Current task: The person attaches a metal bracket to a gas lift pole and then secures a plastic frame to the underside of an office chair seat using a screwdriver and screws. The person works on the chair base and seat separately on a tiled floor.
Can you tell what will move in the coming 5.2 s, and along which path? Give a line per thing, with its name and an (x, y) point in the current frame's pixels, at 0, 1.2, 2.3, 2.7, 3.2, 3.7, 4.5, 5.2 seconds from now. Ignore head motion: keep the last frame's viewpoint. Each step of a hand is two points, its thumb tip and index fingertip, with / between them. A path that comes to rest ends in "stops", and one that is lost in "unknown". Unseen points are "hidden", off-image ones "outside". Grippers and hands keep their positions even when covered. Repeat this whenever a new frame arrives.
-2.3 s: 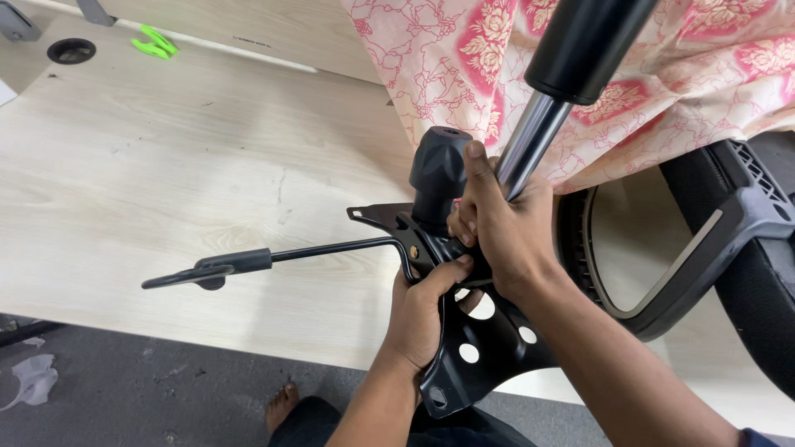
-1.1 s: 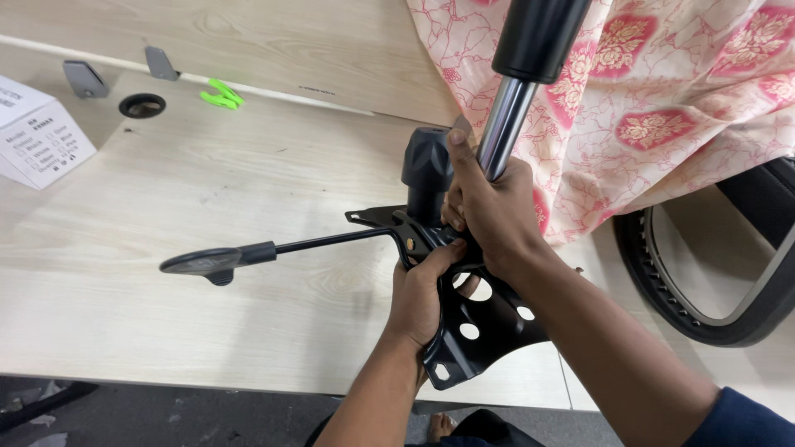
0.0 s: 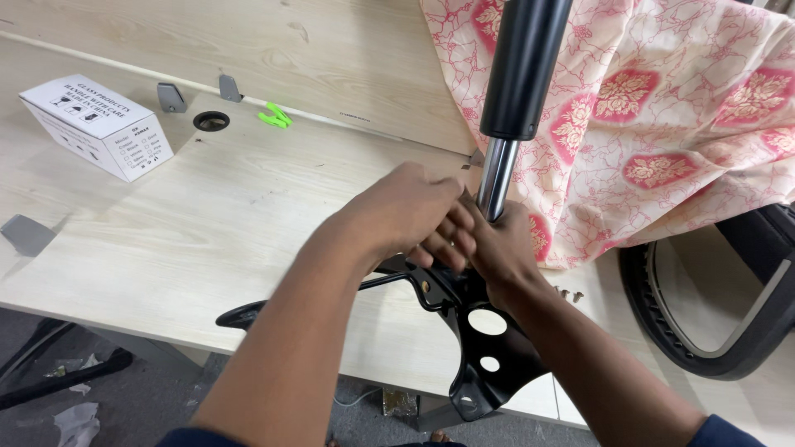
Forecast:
chair base with gas lift pole and metal bracket: (494, 186) (453, 195) (429, 190) (420, 197) (411, 200) (401, 199) (389, 208) (380, 197)
left hand: (451, 183)/(465, 229) (500, 155)/(485, 141) (479, 147)/(460, 135) (474, 142)/(456, 132) (472, 147)/(451, 137) (465, 147)/(443, 144) (450, 156)/(429, 153) (447, 157)/(410, 155)
right hand: (460, 196)/(464, 230) (422, 232)/(446, 267) (413, 230)/(413, 204) (436, 276)/(462, 256) (487, 301)/(483, 308) (484, 292)/(475, 290) (487, 296)/(473, 287) (499, 311)/(483, 317)

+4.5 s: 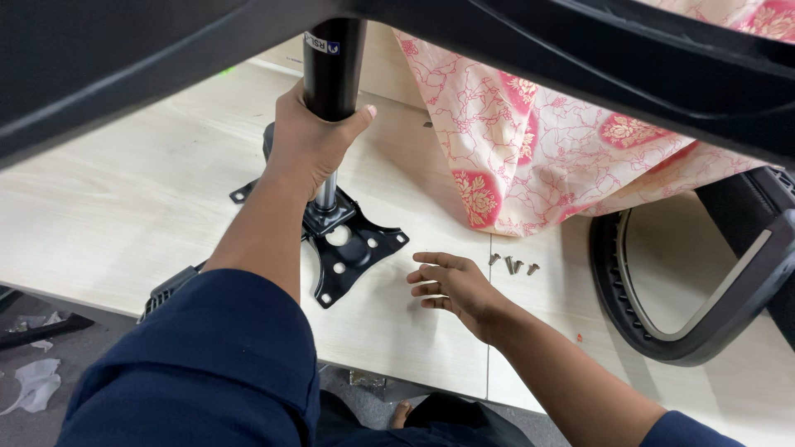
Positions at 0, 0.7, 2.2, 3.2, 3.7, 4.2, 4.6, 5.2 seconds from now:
chair base with gas lift pole and metal bracket: (327, 174) (318, 162) (386, 231) stops
black chair seat with armrests: (752, 242) (752, 242) (752, 242) (752, 242) outside outside outside outside
black-handled screwdriver: hidden hidden outside outside outside outside (785, 189) (785, 195)
pink floral cloth: (571, 137) (571, 137) (571, 137) (571, 137) (571, 137) (646, 139) (646, 127) (772, 154)
left hand: (372, 111)/(351, 106) (372, 113)/(333, 110) (623, 340)/(615, 329) outside (791, 229)/(769, 225) (745, 175)/(721, 160) (713, 139)/(687, 125) (687, 137)/(665, 124)
right hand: (424, 269)/(414, 260) (435, 284)/(421, 291) (634, 351)/(608, 342) outside outside (782, 217)/(783, 203) (763, 200)/(767, 187) (761, 209)/(768, 190)

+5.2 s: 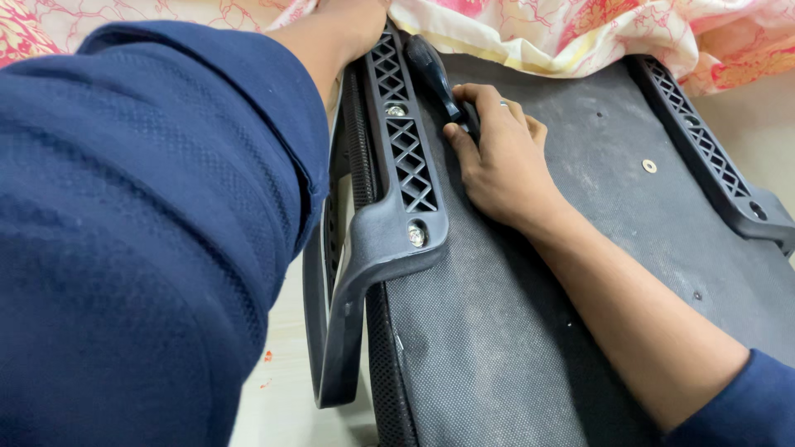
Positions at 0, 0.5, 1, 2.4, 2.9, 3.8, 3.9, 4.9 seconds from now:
black chair seat with armrests: (571, 267) (566, 263) (576, 290) (600, 300) (586, 310) (581, 289) (578, 286) (559, 259)
black-handled screwdriver: (450, 107) (458, 115) (497, 148) (541, 192) (530, 182) (552, 90) (547, 88) (590, 38)
pink floral cloth: (460, 22) (258, 64) (258, 64) (258, 64) (258, 64) (381, 14) (378, 9) (358, 17)
left hand: (395, 14)/outside (381, 31)/(329, 6) (416, 191)/(333, 148) (409, 199)/(358, 251) (406, 196)/(353, 237) (524, 196)/(494, 162) (524, 198)/(492, 167) (521, 187)/(500, 165)
right hand: (449, 130)/(458, 93) (456, 132)/(465, 84) (465, 128)/(486, 78) (516, 144)/(523, 133) (511, 195)/(517, 145) (556, 92)/(538, 64) (546, 94)/(530, 73) (576, 53)/(572, 31)

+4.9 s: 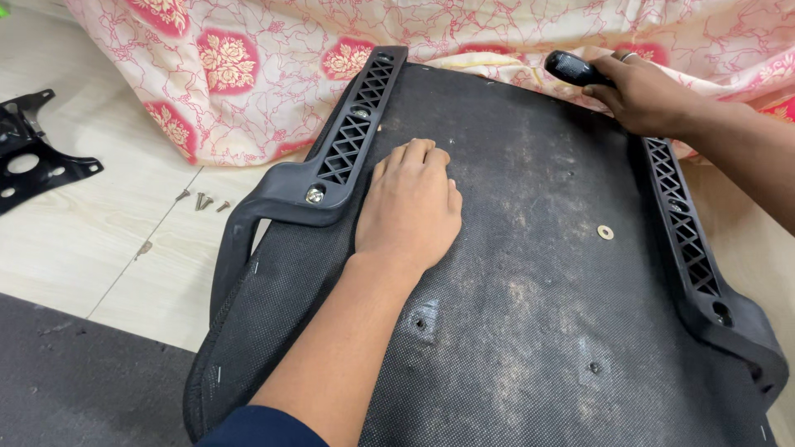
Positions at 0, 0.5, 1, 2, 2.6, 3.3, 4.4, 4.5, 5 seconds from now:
black chair seat with armrests: (497, 273) (500, 273) (501, 269) (460, 314) (434, 328) (449, 319) (399, 309) (400, 310) (414, 333)
black-handled screwdriver: (596, 78) (628, 101) (650, 94) (389, 98) (294, 65) (317, 66) (327, 84) (323, 88) (271, 77)
left hand: (452, 183)/(442, 161) (455, 185)/(445, 160) (454, 186)/(446, 163) (309, 204)/(297, 168) (291, 228)/(292, 186) (299, 219)/(294, 197) (290, 207)/(287, 190) (293, 210)/(290, 191) (294, 222)/(290, 196)
right hand: (586, 93)/(590, 72) (618, 109)/(640, 105) (634, 95)/(653, 107) (373, 82)/outside (292, 54)/outside (300, 97)/outside (305, 84)/(339, 49) (298, 90)/(333, 53) (244, 108)/(270, 72)

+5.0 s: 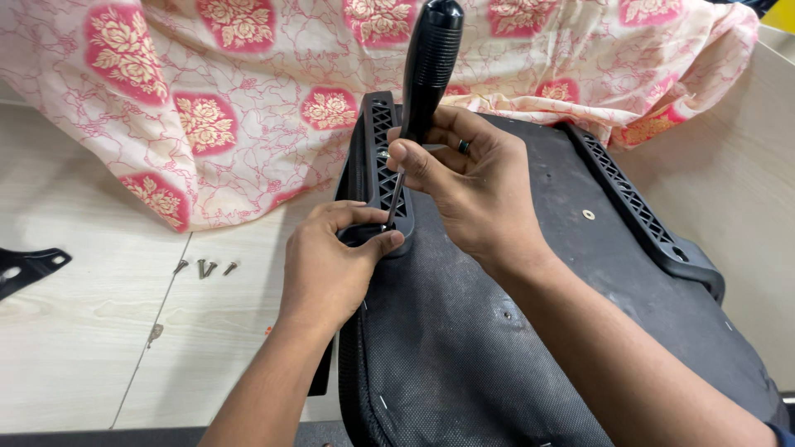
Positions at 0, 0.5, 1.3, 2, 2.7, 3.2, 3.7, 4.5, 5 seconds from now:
black-handled screwdriver: (415, 122) (417, 120) (440, 126) (421, 122) (420, 120) (405, 118) (427, 123) (438, 123) (442, 126)
left hand: (400, 240)/(383, 220) (399, 239)/(382, 214) (396, 228)/(389, 214) (400, 229)/(385, 217) (399, 233)/(384, 222) (398, 232)/(380, 223) (411, 266)/(342, 210) (390, 199)/(374, 229) (391, 199)/(376, 230)
right hand: (400, 147)/(401, 119) (411, 154)/(397, 127) (413, 131)/(404, 134) (401, 148)/(391, 143) (401, 154)/(434, 22) (386, 144)/outside (411, 110)/outside (411, 135)/(479, 7) (420, 131)/(473, 16)

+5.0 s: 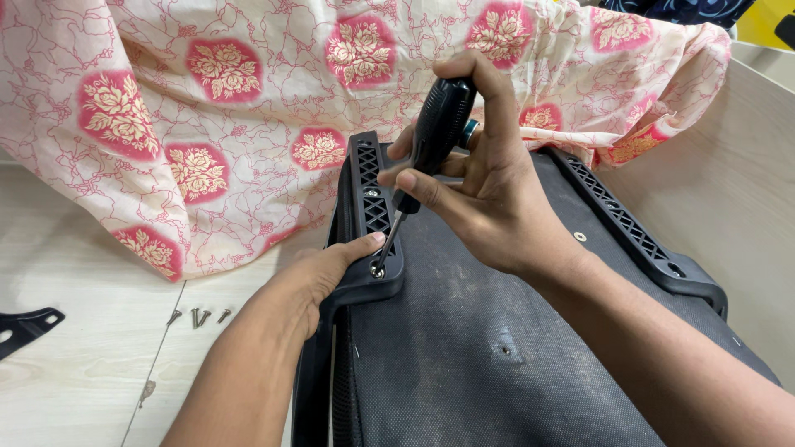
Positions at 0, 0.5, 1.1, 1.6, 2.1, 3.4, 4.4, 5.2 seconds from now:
black chair seat with armrests: (528, 323) (526, 322) (531, 323) (532, 322) (525, 318) (519, 307) (517, 297) (516, 295)
black-handled screwdriver: (420, 168) (401, 170) (401, 178) (398, 162) (408, 159) (412, 163) (408, 155) (423, 158)
left hand: (381, 236)/(371, 266) (380, 237)/(368, 266) (377, 235)/(355, 262) (377, 230)/(366, 258) (382, 226)/(380, 257) (380, 228)/(375, 246) (377, 241)/(380, 246) (379, 239)/(381, 252)
right hand: (399, 174)/(439, 60) (400, 149)/(406, 75) (424, 112)/(411, 69) (433, 84)/(409, 40) (412, 112)/(412, 67) (383, 148)/(436, 41) (401, 183)/(386, 144) (422, 175)/(403, 142)

